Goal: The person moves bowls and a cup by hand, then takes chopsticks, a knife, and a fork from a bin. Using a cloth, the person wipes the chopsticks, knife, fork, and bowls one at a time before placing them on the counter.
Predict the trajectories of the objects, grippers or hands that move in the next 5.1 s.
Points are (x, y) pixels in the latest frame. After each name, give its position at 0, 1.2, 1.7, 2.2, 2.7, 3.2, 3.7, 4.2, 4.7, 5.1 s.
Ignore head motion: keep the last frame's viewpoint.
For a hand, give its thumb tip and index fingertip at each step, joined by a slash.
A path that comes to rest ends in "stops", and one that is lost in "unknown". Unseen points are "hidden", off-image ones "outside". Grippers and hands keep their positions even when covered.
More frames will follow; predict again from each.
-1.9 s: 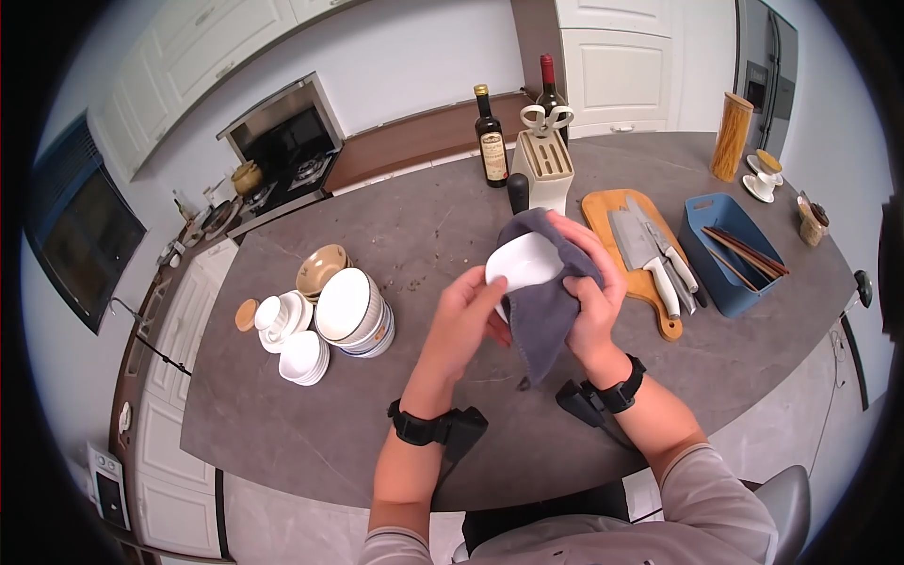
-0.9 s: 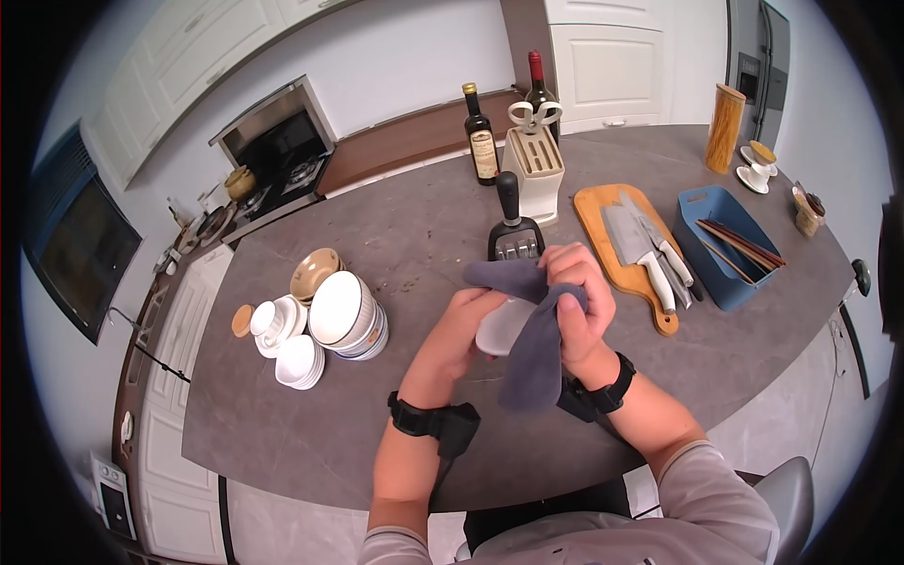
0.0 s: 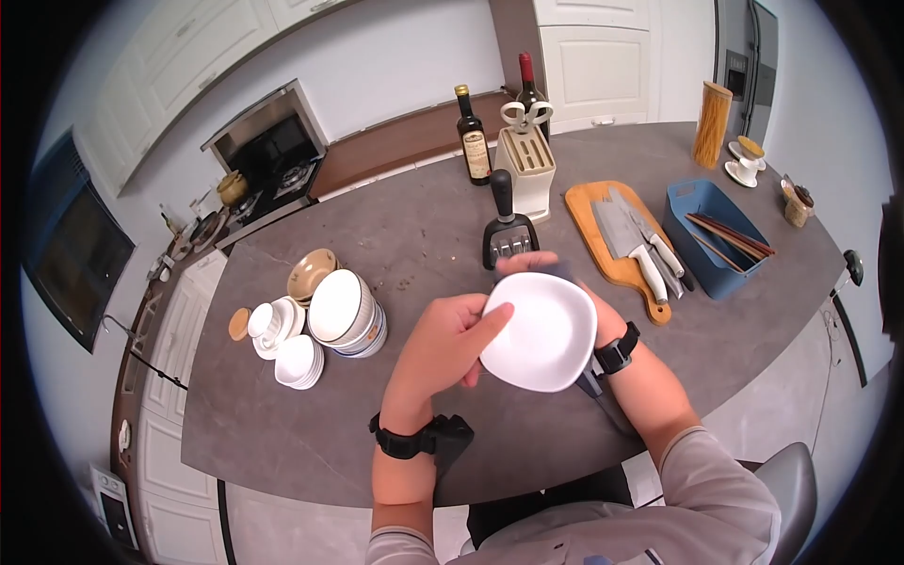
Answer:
gray-blue cloth: (559, 271) (544, 361) stops
small white square dish: (538, 331) (713, 214) (717, 236) (723, 257) stops
bunch of wooden chopsticks: (730, 234) (730, 234) (730, 234) (730, 234) (712, 221) (713, 223) (711, 223) (722, 227) (716, 221) (714, 221)
left hand: (509, 308)/(506, 334) (537, 314)/(532, 312) (532, 313)/(527, 314) (531, 319)/(525, 318) (530, 322)/(525, 320) (531, 322)/(524, 323) stops
right hand: (513, 268)/(500, 270) (723, 238)/(712, 236) (726, 228)/(723, 221) (720, 245)/(709, 237) (732, 242)/(730, 225) (736, 241)/(739, 236) (725, 244)/(724, 236) (736, 222)/(737, 221) (730, 238)/(735, 227) (733, 238)/(729, 232)

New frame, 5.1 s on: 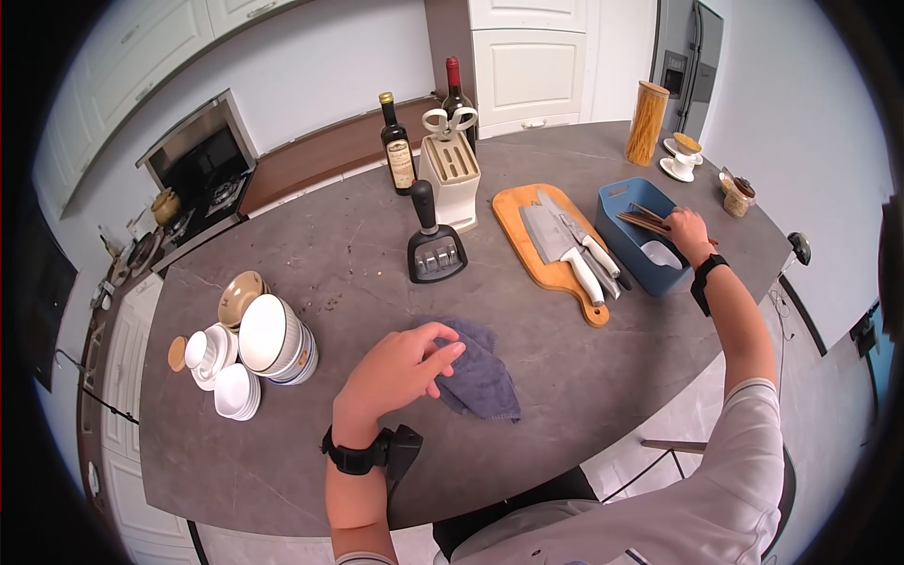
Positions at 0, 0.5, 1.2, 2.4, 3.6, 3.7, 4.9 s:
gray-blue cloth: (479, 374) (479, 374) (479, 374) (479, 374) (453, 366) (466, 358) (471, 312)
small white square dish: (233, 390) (233, 390) (233, 390) (233, 390) (233, 390) (227, 388) (407, 434)
bunch of wooden chopsticks: (650, 220) (648, 220) (652, 223) (664, 234) stops
left hand: (460, 347)/(454, 346) (460, 347)/(453, 347) (461, 347)/(453, 347) (456, 355)/(451, 350) (219, 394)/(214, 397) (212, 391)/(206, 392) (384, 409)/(384, 402)
right hand: (670, 233)/(666, 228) (669, 230)/(666, 231) (672, 225)/(672, 227) (656, 226)/(660, 231) (492, 379)/(487, 371) (496, 355)/(490, 350) (484, 241)/(465, 260)

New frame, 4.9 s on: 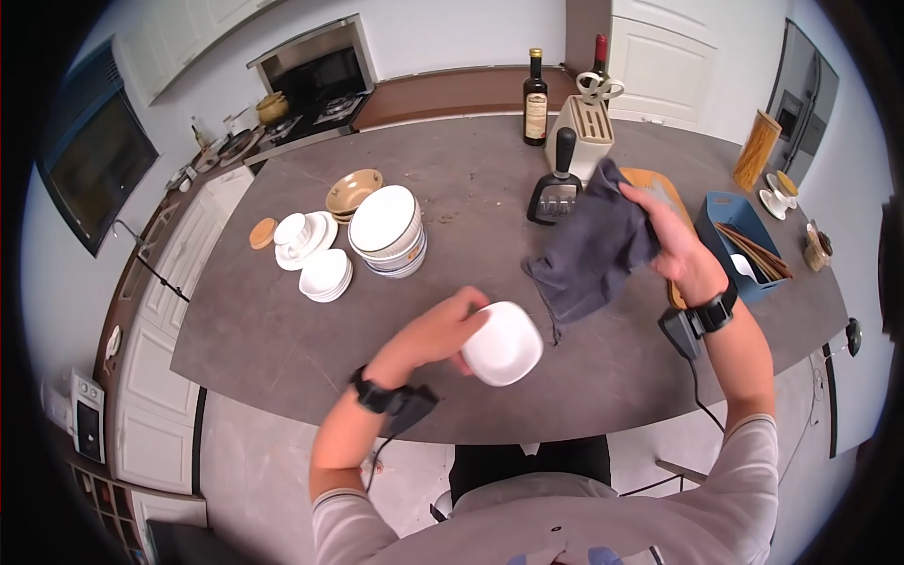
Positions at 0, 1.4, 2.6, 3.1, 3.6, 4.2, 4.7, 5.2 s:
gray-blue cloth: (593, 247) (565, 239) (572, 238) (580, 239) (605, 247) (618, 269) (617, 244) (618, 242)
small white square dish: (501, 343) (543, 206) (555, 198) (555, 216) (573, 223) (560, 213) (530, 206) (534, 202)
left hand: (490, 312)/(488, 309) (534, 209)/(530, 187) (534, 202)/(525, 183) (542, 210)/(531, 223) (558, 216)/(547, 226) (534, 198)/(523, 209) (511, 188)/(500, 195) (514, 187)/(506, 199)
right hand: (625, 186)/(604, 199) (564, 198)/(566, 192) (587, 193)/(580, 188) (622, 181)/(578, 179) (637, 183)/(588, 174) (575, 247)/(573, 216) (591, 243)/(592, 204) (582, 226)/(584, 182)

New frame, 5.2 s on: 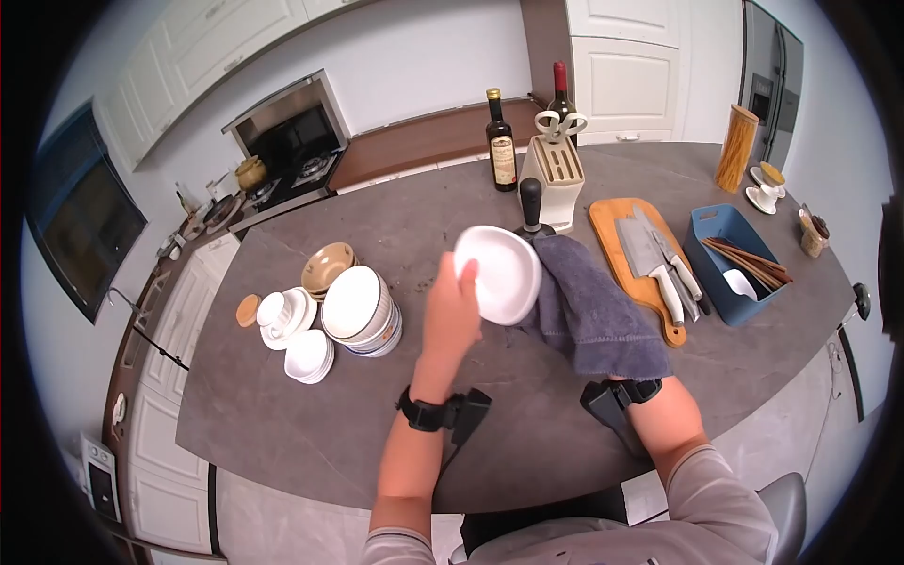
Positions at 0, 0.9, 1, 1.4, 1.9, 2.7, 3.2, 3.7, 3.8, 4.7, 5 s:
gray-blue cloth: (590, 311) (597, 300) (595, 291) (601, 312) (610, 318) (606, 314) (582, 331) (576, 334) (563, 338) (566, 413) (573, 417)
small white square dish: (497, 274) (527, 298) (499, 281) (529, 289) (544, 306) (526, 284) (521, 286) (513, 278) (519, 272) (515, 392) (539, 391)
left hand: (474, 262)/(469, 273) (497, 276)/(488, 286) (470, 261)/(467, 273) (496, 270)/(491, 283) (519, 290)/(512, 300) (513, 283)/(510, 276) (500, 277)/(483, 248) (500, 270)/(495, 255) (502, 271)/(487, 250) (504, 378)/(497, 362) (530, 400)/(519, 379)
right hand: (549, 298)/(547, 248) (538, 308)/(530, 260) (538, 309)/(529, 260) (541, 302)/(534, 250) (550, 274)/(541, 237) (569, 253)/(559, 216) (547, 293)/(547, 256) (544, 254)/(543, 240) (546, 254)/(546, 242) (537, 365)/(534, 350) (571, 372)/(574, 359)

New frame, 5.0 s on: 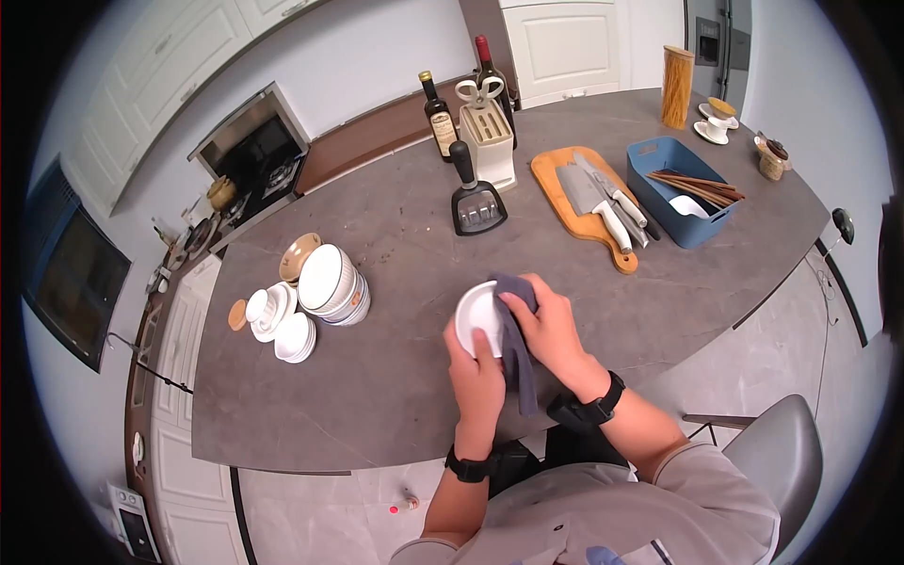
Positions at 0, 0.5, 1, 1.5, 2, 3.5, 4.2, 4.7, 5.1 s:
gray-blue cloth: (517, 339) (515, 344) (514, 347) (521, 346) (522, 360) (544, 374) (563, 374) (553, 386) (529, 369)
small white square dish: (482, 319) (480, 323) (476, 327) (480, 324) (493, 341) (466, 318) (481, 330) (506, 318) (502, 327)
left hand: (475, 328)/(466, 314) (467, 332)/(442, 317) (462, 324)/(456, 313) (473, 318)/(466, 304) (477, 319)/(474, 305) (451, 300)/(444, 316) (456, 311)/(448, 329) (483, 321)/(469, 328) (491, 308)/(491, 292)
right hand: (505, 296)/(509, 285) (508, 301)/(510, 293) (503, 303)/(501, 291) (505, 299)/(500, 286) (509, 314)/(507, 301) (535, 351)/(517, 321) (530, 304)/(512, 282) (525, 305)/(540, 267) (523, 296)/(520, 285)

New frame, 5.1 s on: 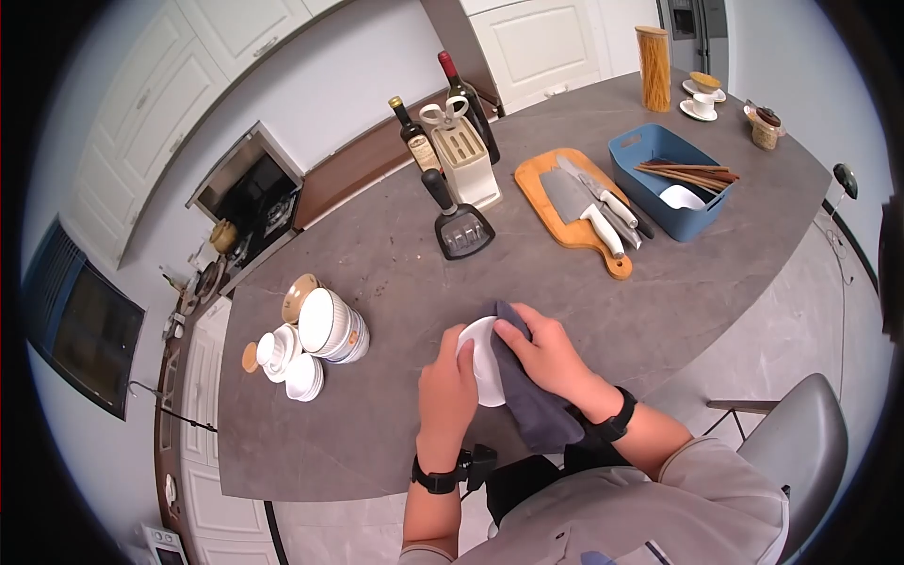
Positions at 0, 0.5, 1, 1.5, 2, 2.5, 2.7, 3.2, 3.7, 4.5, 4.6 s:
gray-blue cloth: (528, 388) (510, 393) (521, 364) (510, 378) (530, 369) (529, 358) (529, 358) (529, 358) (529, 358) (520, 338) (516, 338)
small white square dish: (483, 360) (469, 384) (478, 368) (457, 367) (419, 349) (630, 142) (676, 169) (676, 195) (679, 195) (640, 225) (640, 225)
small white square dish: (301, 376) (301, 376) (301, 376) (301, 376) (301, 376) (301, 376) (301, 376) (301, 376) (301, 376) (267, 380) (286, 395)
left hand: (470, 343)/(470, 326) (456, 353)/(462, 347) (472, 359)/(469, 355) (444, 346)/(440, 335) (396, 347)/(407, 348) (454, 408)/(456, 390) (409, 450)/(416, 440) (394, 471)/(400, 461) (285, 404)/(283, 404) (245, 382)/(244, 387) (257, 393)/(259, 393)
right hand: (501, 328)/(499, 315) (479, 362)/(469, 331) (501, 333)/(495, 313) (486, 343)/(483, 322) (493, 304)/(501, 269) (644, 123)/(637, 109) (680, 141)/(660, 129) (670, 184)/(655, 188) (653, 170)/(643, 170) (500, 387)/(497, 368) (493, 333)/(495, 331)

